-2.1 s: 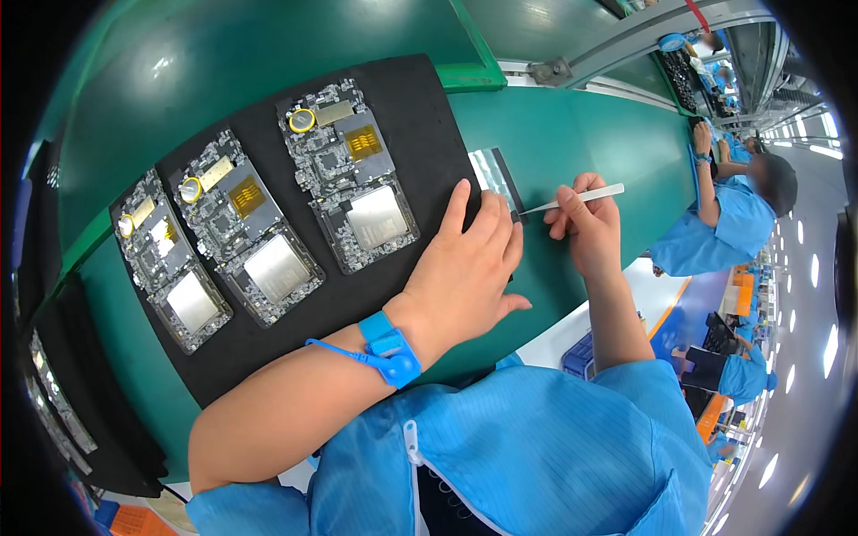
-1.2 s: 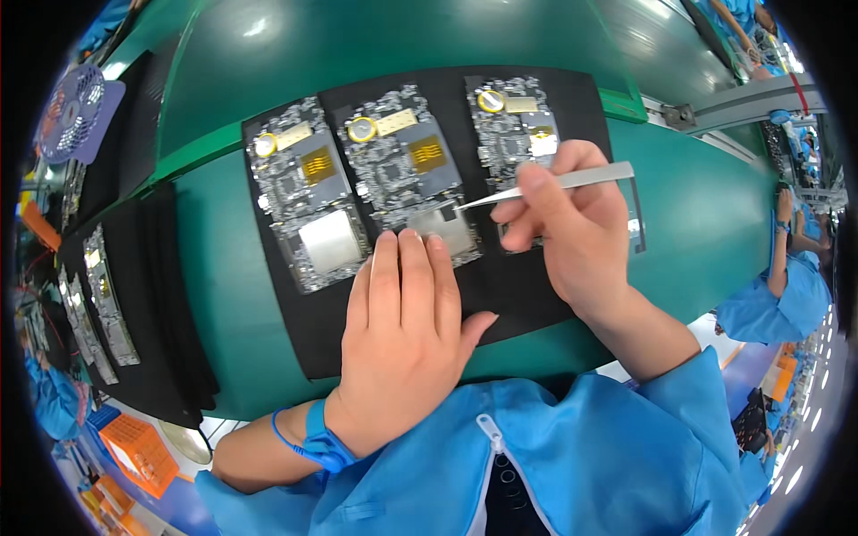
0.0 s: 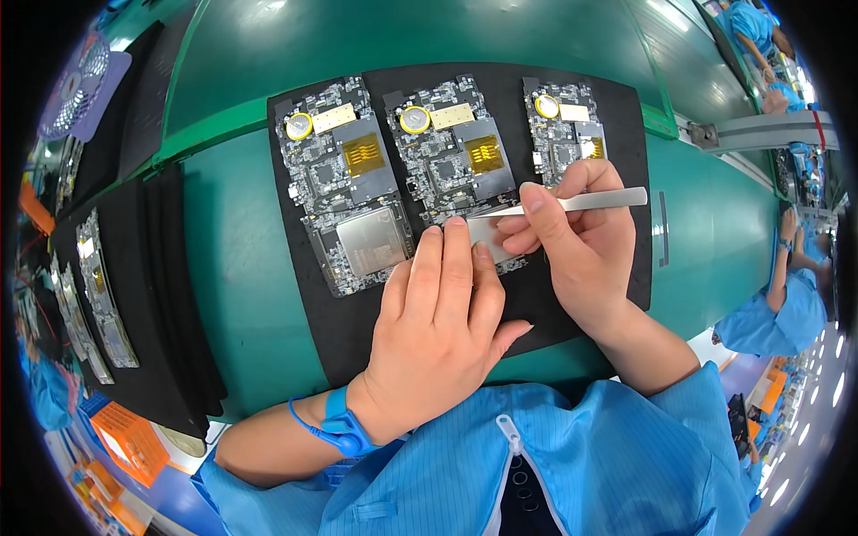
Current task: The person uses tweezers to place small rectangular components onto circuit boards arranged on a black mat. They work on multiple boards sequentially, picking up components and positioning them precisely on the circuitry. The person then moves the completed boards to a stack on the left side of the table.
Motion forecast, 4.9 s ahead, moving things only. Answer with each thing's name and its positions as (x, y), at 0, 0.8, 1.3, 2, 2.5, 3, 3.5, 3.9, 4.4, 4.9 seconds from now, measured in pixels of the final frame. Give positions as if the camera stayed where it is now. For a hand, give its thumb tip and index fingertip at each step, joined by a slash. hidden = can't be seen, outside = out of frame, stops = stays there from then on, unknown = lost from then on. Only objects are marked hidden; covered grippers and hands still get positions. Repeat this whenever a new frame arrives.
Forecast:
silver tweezers: (563, 204) (566, 257) (700, 258) (706, 266) (548, 184) (469, 185) (468, 185) (469, 195) (451, 222) (712, 221)
small black rectangular pad: hidden hidden (664, 256) (674, 263) (430, 224) (351, 227) (351, 226) hidden hidden hidden
left hand: (509, 329)/(479, 255) (508, 333)/(474, 259) (630, 339)/(651, 287) (634, 326)/(654, 270) (431, 320)/(390, 245) (466, 329)/(419, 253) (461, 330)/(421, 257) (433, 342)/(413, 253) (421, 333)/(401, 253) (349, 395)/(304, 335)
right hand: (532, 190)/(553, 192) (522, 248)/(551, 241) (699, 245)/(700, 250) (708, 257)/(711, 258) (534, 161)/(550, 161) (432, 174)/(466, 167) (428, 175)/(463, 167) (422, 183)/(457, 176) (390, 222)/(419, 215) (710, 194)/(692, 186)

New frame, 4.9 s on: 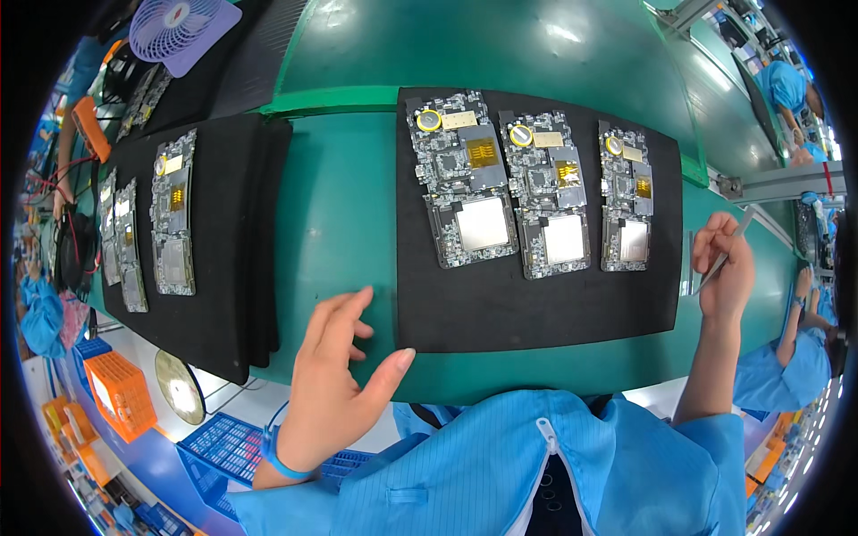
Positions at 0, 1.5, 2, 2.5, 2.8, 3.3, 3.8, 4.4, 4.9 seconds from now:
silver tweezers: (724, 252) (728, 233) (530, 170) (249, 162) (476, 44) (644, 29) (668, 111) (738, 244) (708, 227)
black mat with three circuit boards: (547, 217) (547, 217) (554, 206) (166, 191) (165, 222) (153, 230) stops
black mat with three circuit boards: hidden outside outside outside outside (555, 24) (585, 66) (516, 203) (516, 203)
left hand: (408, 360)/(373, 301) (410, 346)/(367, 310) (405, 331)/(380, 314) (70, 310)/(69, 299) (97, 304)/(97, 299) (94, 364)/(75, 330) (588, 282)/(618, 269) (656, 278)/(671, 255) (658, 286)/(670, 248)
right hand: (723, 228)/(709, 222) (742, 199)/(721, 226) (704, 222)/(696, 218) (213, 226)/(251, 187) (271, 188)/(285, 157) (618, 59)/(641, 52) (649, 116)/(648, 120) (748, 221)/(718, 225) (700, 214)/(692, 221)

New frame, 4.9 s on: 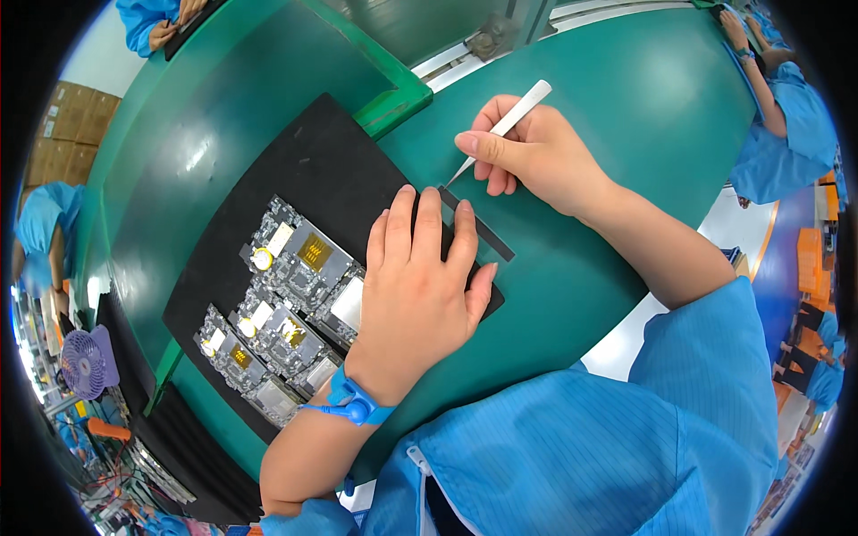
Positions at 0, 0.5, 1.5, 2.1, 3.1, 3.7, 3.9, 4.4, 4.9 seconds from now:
silver tweezers: (499, 131) (497, 132) (429, 247) (400, 254) (405, 277) (405, 305) (407, 323) (540, 154) (521, 147)
small black rectangular pad: (444, 192) (444, 192) (372, 294) (356, 295) hidden (329, 312) stops
left hand: (484, 267)/(464, 212) (484, 267)/(465, 214) (428, 367)/(379, 327) (434, 360)/(387, 322) (430, 366)/(387, 324) (433, 365)/(384, 321) (426, 361)/(384, 324) (490, 311)/(459, 247) (508, 281)/(471, 217)
right hand: (461, 138)/(476, 144) (460, 140)/(478, 143) (404, 241)/(434, 219) (373, 253)/(405, 233) (377, 282)/(406, 260) (375, 313)/(390, 297) (376, 323)/(382, 318) (517, 141)/(537, 141) (491, 143)/(514, 142)

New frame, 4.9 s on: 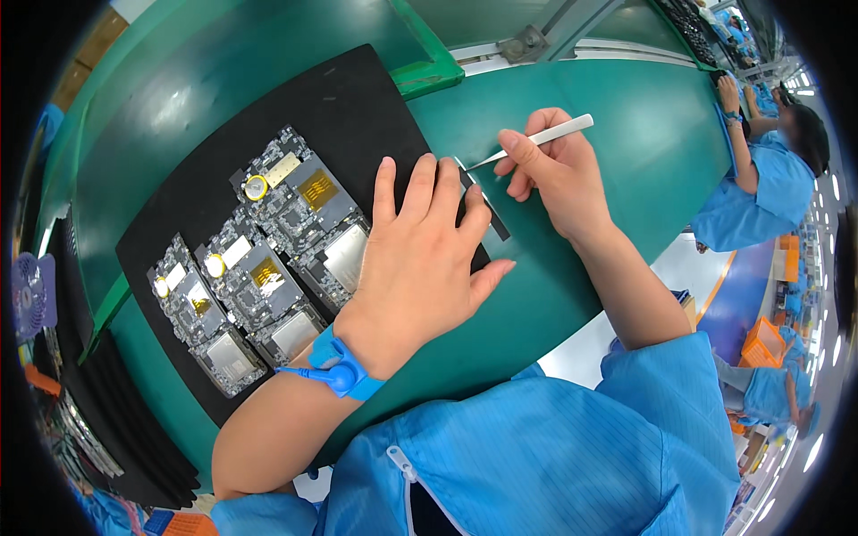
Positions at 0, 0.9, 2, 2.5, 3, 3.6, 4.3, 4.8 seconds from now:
silver tweezers: (531, 142) (531, 140) (528, 139) (527, 139) (526, 181) (350, 304) (350, 303) (351, 318)
small black rectangular pad: (465, 176) (465, 176) (465, 176) (464, 174) (440, 209) (277, 335) (272, 337) (268, 338)
right hand: (507, 132)/(524, 137) (509, 129)/(527, 133) (506, 130)/(525, 134) (504, 130)/(523, 132) (520, 158)/(534, 164) (323, 302)/(359, 283) (322, 299)/(358, 280) (323, 314)/(355, 298)

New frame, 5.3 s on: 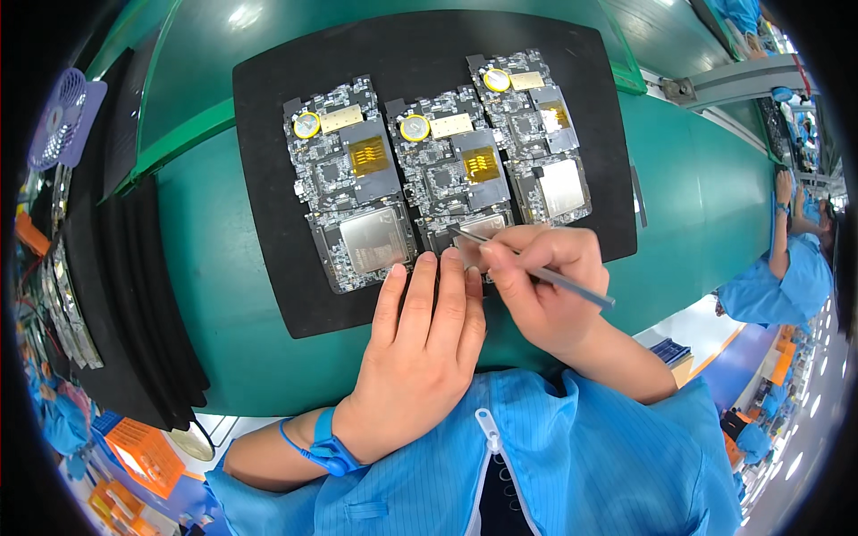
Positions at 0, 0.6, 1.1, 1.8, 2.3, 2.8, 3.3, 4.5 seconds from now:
silver tweezers: (535, 267) (649, 229) (541, 238) (674, 202) (673, 168) (673, 169) (676, 171) (480, 215)
small black rectangular pad: hidden hidden hidden hidden (632, 175) (632, 175) (632, 176) (370, 228)
left hand: (464, 337)/(465, 282) (474, 340)/(463, 277) (485, 325)/(470, 272) (505, 331)/(495, 270) (620, 258)/(631, 196) (618, 257)/(629, 198) (620, 256)/(631, 198) (453, 332)/(397, 266)
right hand: (479, 254)/(517, 251) (642, 214)/(656, 211) (487, 247)/(510, 224) (683, 188)/(685, 181) (669, 152)/(668, 160) (668, 151)/(666, 159) (669, 154)/(670, 160) (447, 203)/(488, 201)

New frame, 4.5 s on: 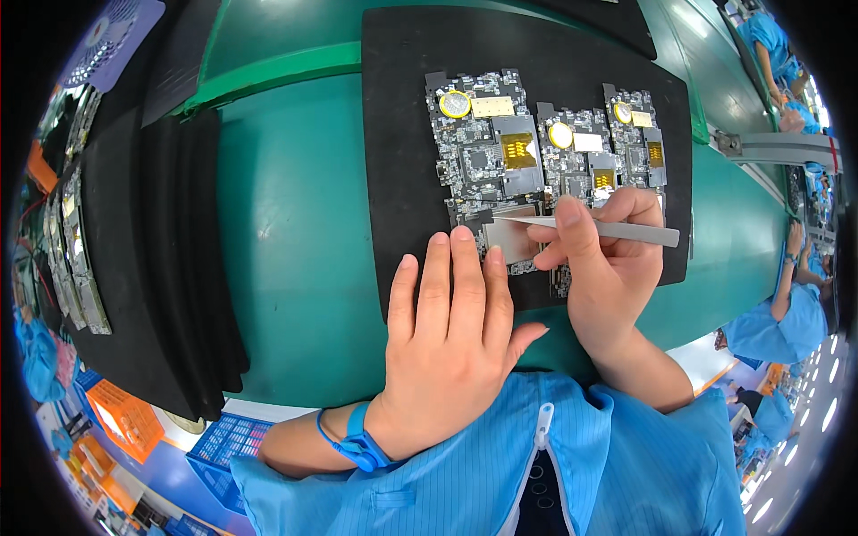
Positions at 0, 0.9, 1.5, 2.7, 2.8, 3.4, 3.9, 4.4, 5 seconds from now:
silver tweezers: (590, 226) (585, 234) (573, 248) hidden hidden (114, 195) (626, 19) (669, 152) (720, 216)
black mat with three circuit boards: (539, 161) (539, 161) (539, 161) (560, 156) (526, 133) (106, 243) (98, 255) stops
black mat with three circuit boards: (601, 16) (601, 16) (601, 16) (601, 16) (601, 16) (601, 16) outside (553, 62) (542, 168)
left hand: (529, 330)/(493, 259) (530, 346)/(492, 264) (523, 341)/(494, 255) (394, 320)/(386, 268) (267, 367)/(249, 285) (69, 316)/(73, 306) (337, 77)/(276, 9) (300, 100)/(285, 69) (569, 283)/(605, 218)
right hand: (566, 209)/(595, 215) (546, 216)/(579, 220) (529, 232)/(566, 232) (717, 158)/(712, 167) (745, 159)/(737, 167) (115, 251)/(138, 218) (595, 28)/(620, 35) (648, 145)/(642, 123) (742, 194)/(710, 199)

